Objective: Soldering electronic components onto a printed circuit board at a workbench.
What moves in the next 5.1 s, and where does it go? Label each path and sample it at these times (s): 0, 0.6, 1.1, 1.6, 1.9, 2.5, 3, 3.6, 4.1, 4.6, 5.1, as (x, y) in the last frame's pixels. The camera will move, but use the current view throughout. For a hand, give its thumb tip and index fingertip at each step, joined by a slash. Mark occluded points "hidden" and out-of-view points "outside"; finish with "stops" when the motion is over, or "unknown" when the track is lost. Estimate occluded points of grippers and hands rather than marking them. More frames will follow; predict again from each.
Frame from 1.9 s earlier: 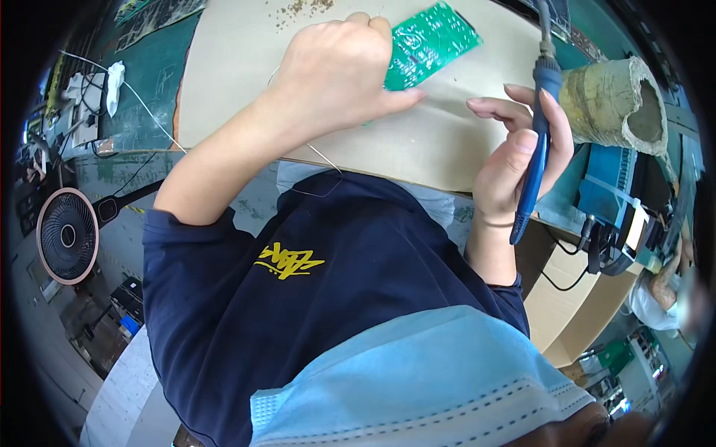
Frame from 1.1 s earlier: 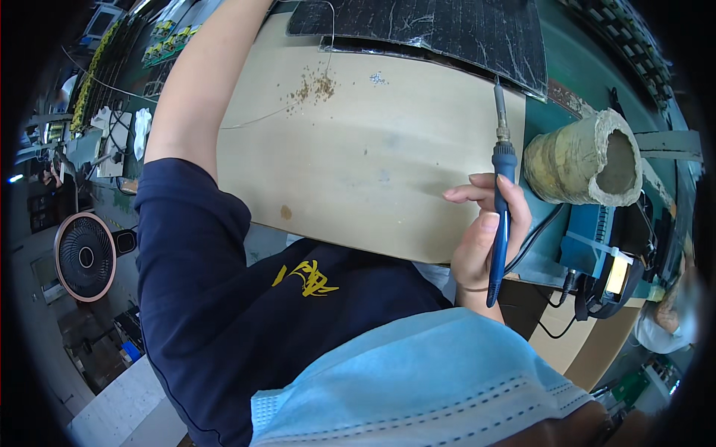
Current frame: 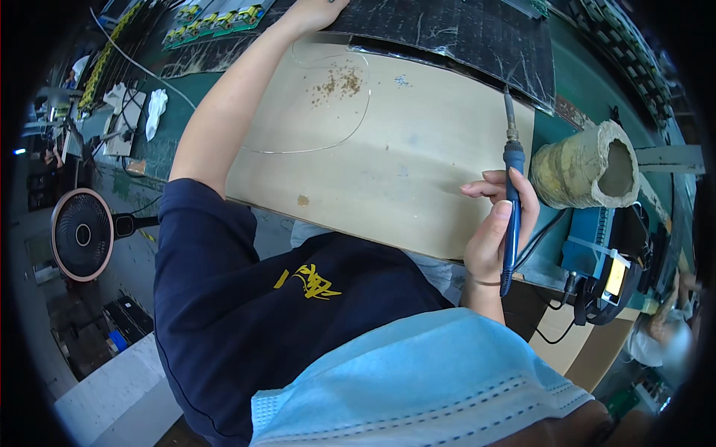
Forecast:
blue-handled soldering iron: (515, 174) (521, 174) (519, 171) (526, 173) (524, 171) (517, 169) (596, 235) (477, 146) (508, 118) (467, 121) (470, 115)
thin silver solder wire: (356, 129) (348, 111) (329, 133) (363, 140) (293, 111) (289, 120) (225, 208) (220, 200) (315, 166) (314, 147) (312, 151)
green circuit board: hidden hidden hidden hidden hidden hidden (268, 90) (418, 187) stops
left hand: (344, 1)/(332, 1) outside outside outside outside/(245, 1) outside/(251, 6) (232, 89)/(265, 101) (392, 196)/(401, 198) (404, 69)/(394, 62) (396, 74)/(392, 71) (389, 78)/(383, 76)
right hand: (505, 206)/(512, 166) (515, 201)/(523, 166) (509, 206)/(521, 167) (522, 205)/(533, 170) (521, 205)/(530, 169) (516, 198)/(521, 164) (578, 251)/(599, 231) (465, 177)/(469, 142) (544, 125)/(514, 101) (487, 128)/(481, 113) (485, 122)/(484, 112)

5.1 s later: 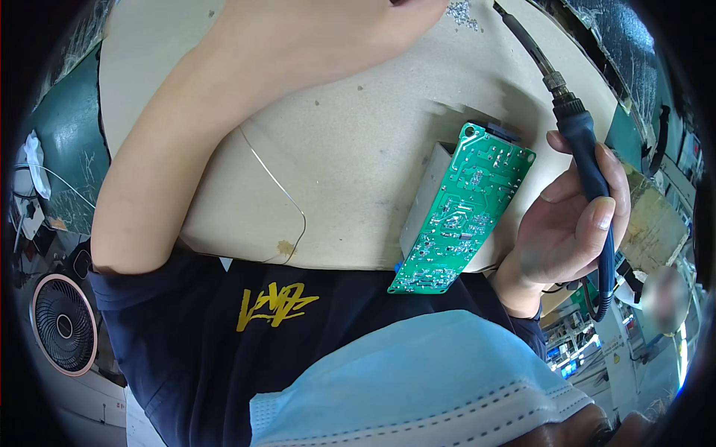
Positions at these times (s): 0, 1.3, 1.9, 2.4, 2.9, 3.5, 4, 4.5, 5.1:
blue-handled soldering iron: (580, 141) (565, 137) (573, 143) (618, 227) (566, 286) (512, 296) (513, 290) stops
thin silver solder wire: (268, 172) (272, 174) (272, 174) (313, 125) (304, 249) (287, 247) (284, 237) (280, 235) (277, 228)
green circuit board: (464, 210) (464, 210) (464, 210) (474, 195) (474, 159) (446, 198) stops
left hand: outside outside outside (413, 258)/(419, 249) (400, 246)/(454, 212) (442, 155)/(447, 165) (431, 145)/(444, 151) (428, 148)/(440, 154) (423, 128)/(433, 135)
right hand: (610, 214)/(593, 132) (595, 207)/(572, 136) (604, 217)/(583, 142) (633, 308)/(638, 229) (561, 346)/(576, 313) (511, 360)/(516, 320) (518, 348)/(519, 311) (515, 344)/(515, 306) (517, 347)/(518, 313)

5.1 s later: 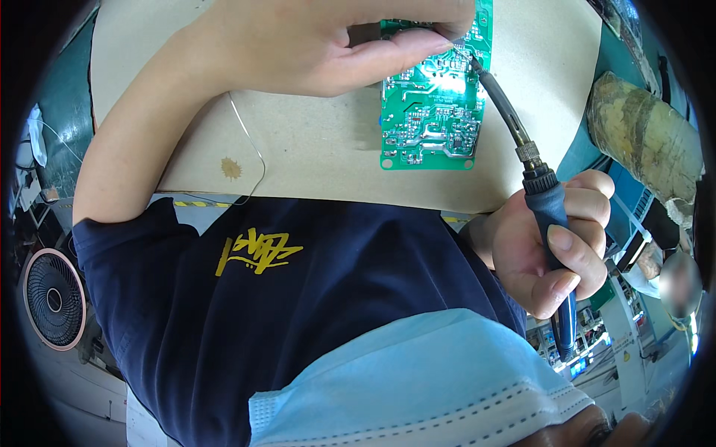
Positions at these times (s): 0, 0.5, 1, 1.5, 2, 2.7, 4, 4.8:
left hand: (406, 23)/(415, 18) (395, 22)/(402, 16) (407, 31)/(416, 26) (408, 31)/(418, 25) (412, 32)/(416, 29) (419, 31)/(430, 29) (416, 30)/(420, 26) (410, 31)/(411, 32)
right hand: (561, 288)/(558, 232) (558, 286)/(554, 230) (557, 282)/(551, 226) (555, 283)/(551, 227) (557, 285)/(554, 226) (561, 287)/(557, 233) (562, 293)/(562, 237) (542, 286)/(537, 232)

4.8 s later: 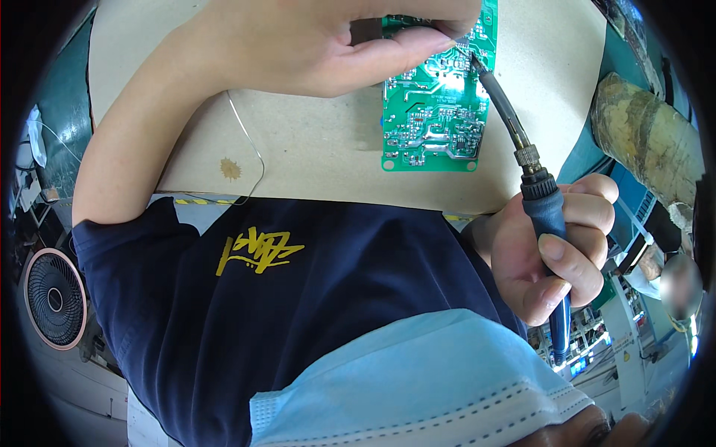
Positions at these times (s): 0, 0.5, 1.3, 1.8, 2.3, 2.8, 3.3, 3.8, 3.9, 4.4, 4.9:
blue-handled soldering iron: (544, 208) (557, 213) (597, 139) (646, 194) (643, 179) (637, 162) (626, 146) (633, 156) (645, 197) (648, 258) (539, 73)
thin silver solder wire: (246, 134) (247, 134) (256, 159) (273, 204) (229, 39) (200, 29) (164, 17) (181, 21) (178, 70) (191, 215) (98, 256)
green circuit board: (439, 73) (439, 73) (437, 63) (434, 19) hidden hidden hidden hidden hidden hidden hidden
green circuit board: hidden hidden hidden hidden hidden hidden hidden hidden hidden outside (444, 99)
left hand: (420, 28)/(422, 28) (428, 31)/(429, 29) outside (404, 63)/outside unknown
right hand: (549, 296)/(547, 242) (558, 302)/(562, 252) (545, 209)/(582, 106) (607, 239)/(643, 168) (608, 228)/(637, 157) (605, 220)/(632, 147) (603, 205)/(620, 127) (610, 216)/(632, 143) (605, 252)/(647, 192) (617, 280)/(648, 257) (431, 127)/(502, 57)

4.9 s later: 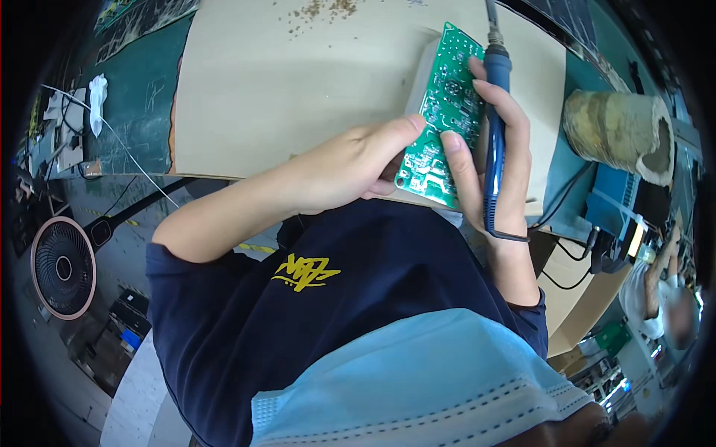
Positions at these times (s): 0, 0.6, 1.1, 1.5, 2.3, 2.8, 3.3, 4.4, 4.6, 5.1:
blue-handled soldering iron: (498, 87) (517, 68) (547, 48) (537, 53) (528, 50) (522, 49) (523, 50) (585, 80) (593, 139) (565, 194)
thin silver solder wire: (163, 193) (277, 109) (301, 88) (311, 72) (312, 71) (310, 75) (312, 69) (319, 88) (308, 127) (331, 219)
left hand: (414, 116)/(417, 172) outside outside outside outside outside outside (431, 2)/outside (411, 51)/(416, 37) (427, 187)/(431, 168)
right hand: (440, 133)/(475, 81) (512, 121)/(512, 68) (592, 76)/(559, 36) (588, 82)/(551, 39) unknown

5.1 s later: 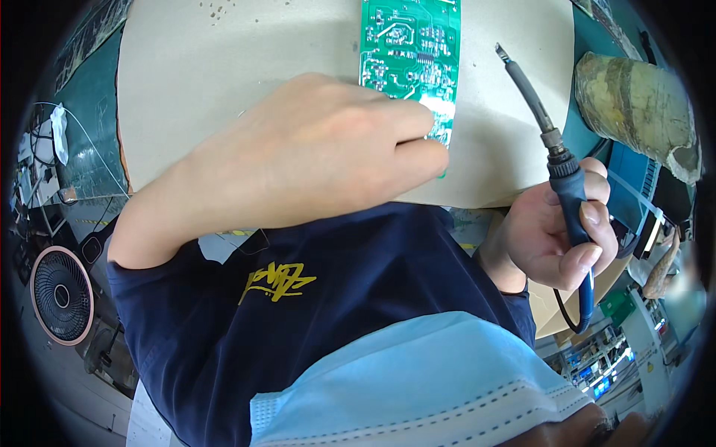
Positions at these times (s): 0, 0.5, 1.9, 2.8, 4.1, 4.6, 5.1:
blue-handled soldering iron: (569, 190) (541, 213) (520, 190) (525, 191) (515, 189) (532, 198) (597, 141)
thin silver solder wire: (264, 237) (263, 159) (270, 164) (274, 163) (269, 163) (276, 161) (268, 162)
left hand: (384, 180)/(382, 159) (397, 35)/(395, 19) (404, 55)/(416, 41) (402, 58)/(415, 44) (401, 57)/(413, 43) (412, 51)/(421, 38) (394, 26)/(400, 10)
right hand: (585, 272)/(589, 208) (554, 309)/(560, 244) (537, 289)/(536, 226) (543, 290)/(538, 225) (530, 287)/(523, 227) (542, 290)/(534, 234) (603, 254)/(626, 165)

